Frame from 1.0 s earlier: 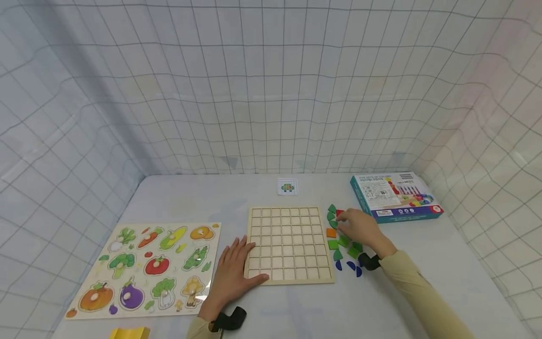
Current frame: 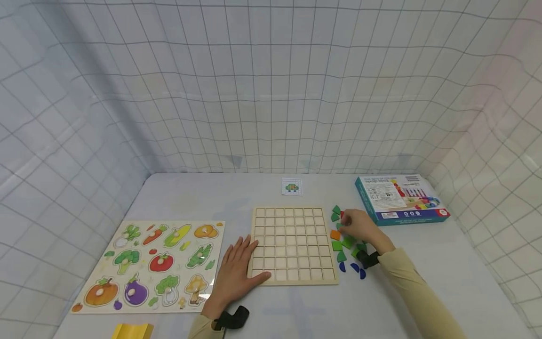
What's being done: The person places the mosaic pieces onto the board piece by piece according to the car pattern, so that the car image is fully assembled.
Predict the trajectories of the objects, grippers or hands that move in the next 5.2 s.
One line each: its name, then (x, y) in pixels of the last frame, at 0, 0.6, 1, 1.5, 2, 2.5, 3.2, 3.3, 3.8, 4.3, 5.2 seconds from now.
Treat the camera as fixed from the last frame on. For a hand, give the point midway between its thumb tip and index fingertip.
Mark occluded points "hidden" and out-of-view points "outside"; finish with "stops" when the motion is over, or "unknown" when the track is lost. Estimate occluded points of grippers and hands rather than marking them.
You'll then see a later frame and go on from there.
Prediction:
dark green quarter-circle piece: (339, 226) (342, 227) (339, 227) (314, 227) (291, 229) (281, 230) stops
right hand: (331, 227) (332, 228) (329, 226) (307, 227) (286, 227) (275, 228) (274, 229) (274, 229) (274, 230) (275, 230) (329, 220)

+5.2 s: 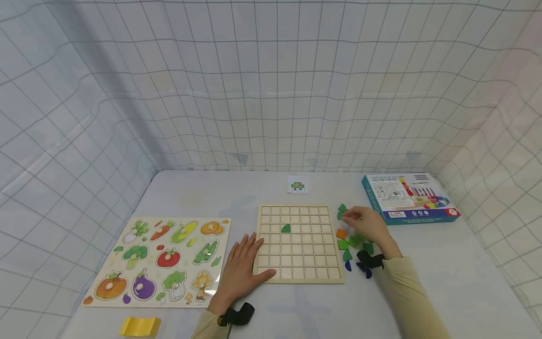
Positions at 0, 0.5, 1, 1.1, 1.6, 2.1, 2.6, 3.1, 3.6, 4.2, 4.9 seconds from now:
light green square piece: (362, 235) (362, 235) (360, 234) (359, 233) (360, 232) (355, 229) (331, 226) (305, 226) (296, 228) stops
right hand: (335, 218) (352, 234) (352, 236) (351, 236) (351, 235) (345, 229) (321, 227) (297, 227) (288, 228) stops

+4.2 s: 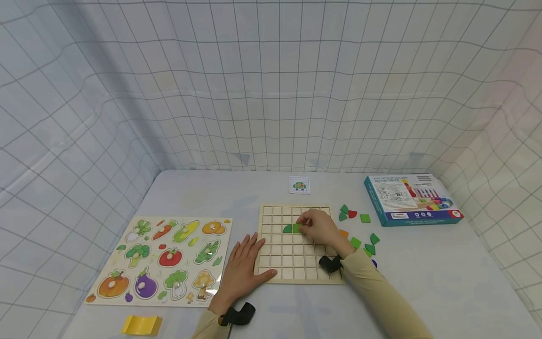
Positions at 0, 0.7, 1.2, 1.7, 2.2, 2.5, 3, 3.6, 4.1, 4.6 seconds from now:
dark green quarter-circle piece: (344, 208) (344, 208) (344, 208) (344, 208) (344, 208) (344, 208) (343, 208) (343, 207) (341, 207) (322, 219)
right hand: (289, 227) (290, 228) (298, 225) (328, 212) (339, 210) (337, 209) (335, 209) (335, 208) (333, 209) (313, 220)

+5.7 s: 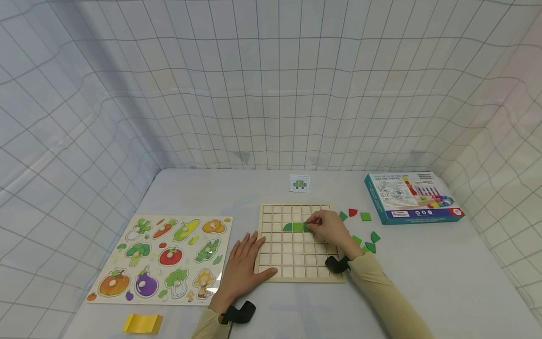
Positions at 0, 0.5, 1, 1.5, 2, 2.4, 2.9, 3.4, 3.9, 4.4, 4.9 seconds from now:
dark green quarter-circle piece: (343, 216) (343, 216) (343, 216) (343, 215) (342, 214) (343, 214) (341, 216) (341, 218) (333, 218) (302, 229) (281, 237)
right hand: (298, 225) (299, 227) (302, 229) (324, 220) (333, 216) (333, 216) (333, 218) (333, 220) (322, 219) (294, 229) (273, 237)

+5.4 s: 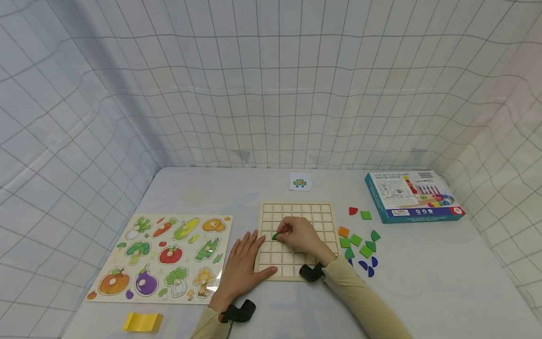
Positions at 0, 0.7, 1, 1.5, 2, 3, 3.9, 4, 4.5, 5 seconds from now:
light green square piece: (356, 240) (356, 240) (356, 240) (356, 240) (356, 240) (356, 240) (357, 239) (357, 238) (350, 234) (321, 235)
right hand: (269, 235) (268, 235) (269, 236) (276, 235) (309, 231) (345, 239) (347, 239) (347, 239) (338, 236) (311, 237)

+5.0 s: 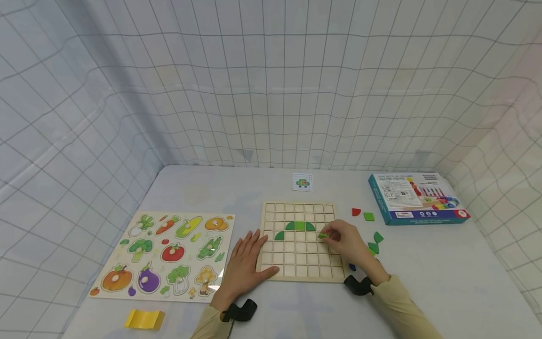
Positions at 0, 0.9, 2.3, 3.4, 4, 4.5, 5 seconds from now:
light green square piece: (324, 235) (292, 236) stops
right hand: (313, 237) (285, 236) (282, 234) (305, 227) (332, 227) (335, 231) (337, 231)

